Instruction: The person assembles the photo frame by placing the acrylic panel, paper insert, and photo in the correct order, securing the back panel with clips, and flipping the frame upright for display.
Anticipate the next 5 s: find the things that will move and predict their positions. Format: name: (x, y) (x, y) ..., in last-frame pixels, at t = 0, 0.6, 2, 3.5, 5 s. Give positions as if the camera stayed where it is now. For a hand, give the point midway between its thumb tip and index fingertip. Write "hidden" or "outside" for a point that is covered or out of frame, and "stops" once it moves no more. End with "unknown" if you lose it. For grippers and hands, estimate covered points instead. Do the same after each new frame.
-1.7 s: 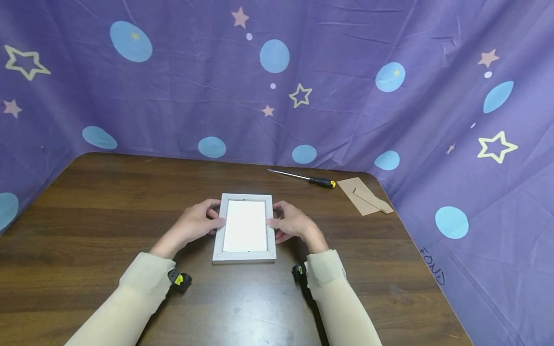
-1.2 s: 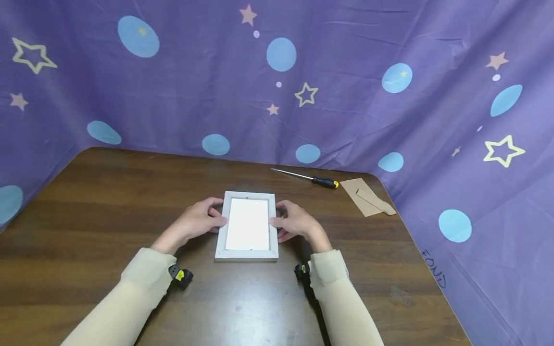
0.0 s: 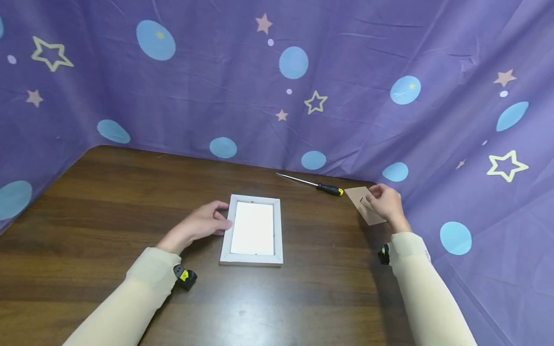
brown cardboard back panel with stand: (364, 205) (365, 205) (366, 211) (349, 197) (260, 218)
right hand: (362, 192) (370, 200) (370, 213) (353, 195) (268, 215)

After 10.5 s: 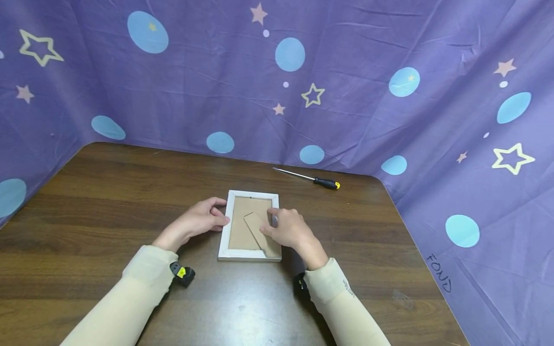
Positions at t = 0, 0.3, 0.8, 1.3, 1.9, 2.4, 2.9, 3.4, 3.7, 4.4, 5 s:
screwdriver with black and yellow handle: (313, 179) (313, 179) (313, 179) (312, 180) (312, 183) (314, 187) (317, 181) (316, 172) (307, 171) (289, 180) (284, 181)
right hand: (258, 218) (258, 217) (292, 190) (319, 180) (316, 187) (318, 190) (321, 184) (315, 175) (304, 171) (286, 176) (285, 179)

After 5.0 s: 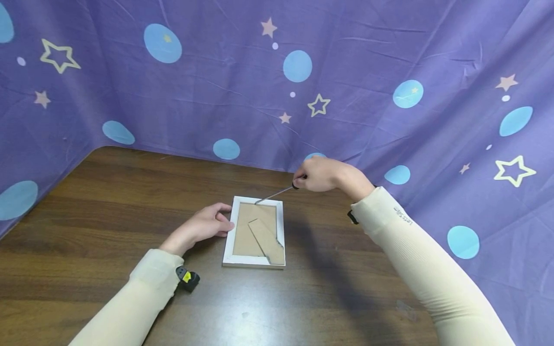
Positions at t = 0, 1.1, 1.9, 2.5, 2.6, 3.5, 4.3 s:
screwdriver with black and yellow handle: (291, 187) (279, 183) (277, 193) (280, 203) (281, 205) (277, 211) (277, 220)
right hand: (291, 186) (285, 175) (280, 192) (280, 207) (281, 210) (274, 215) (278, 228)

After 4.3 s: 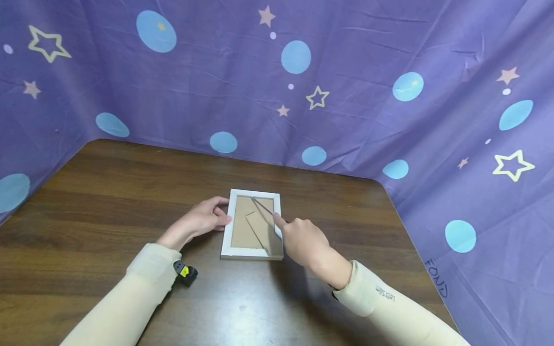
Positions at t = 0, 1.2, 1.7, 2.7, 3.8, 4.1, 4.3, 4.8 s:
screwdriver with black and yellow handle: (274, 214) (275, 221) (275, 223) (292, 205) (276, 190) (272, 188) stops
right hand: (276, 223) (277, 231) (277, 232) (284, 205) (274, 188) (269, 184) (266, 183) (264, 182)

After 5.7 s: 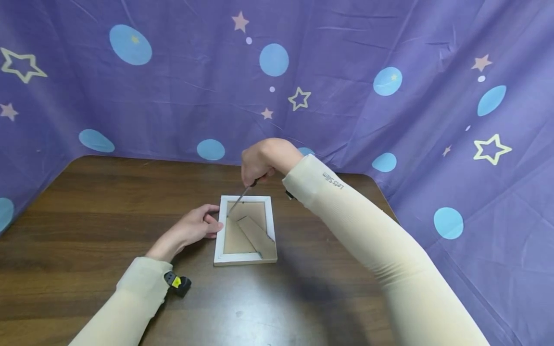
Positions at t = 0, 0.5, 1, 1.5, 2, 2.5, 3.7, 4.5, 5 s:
screwdriver with black and yellow handle: (249, 187) (253, 189) (258, 192) (263, 197) (265, 198) (270, 203) (276, 209) (277, 213) (278, 214)
right hand: (250, 179) (252, 187) (255, 190) (261, 195) (264, 197) (268, 201) (273, 211) (273, 215) (273, 216)

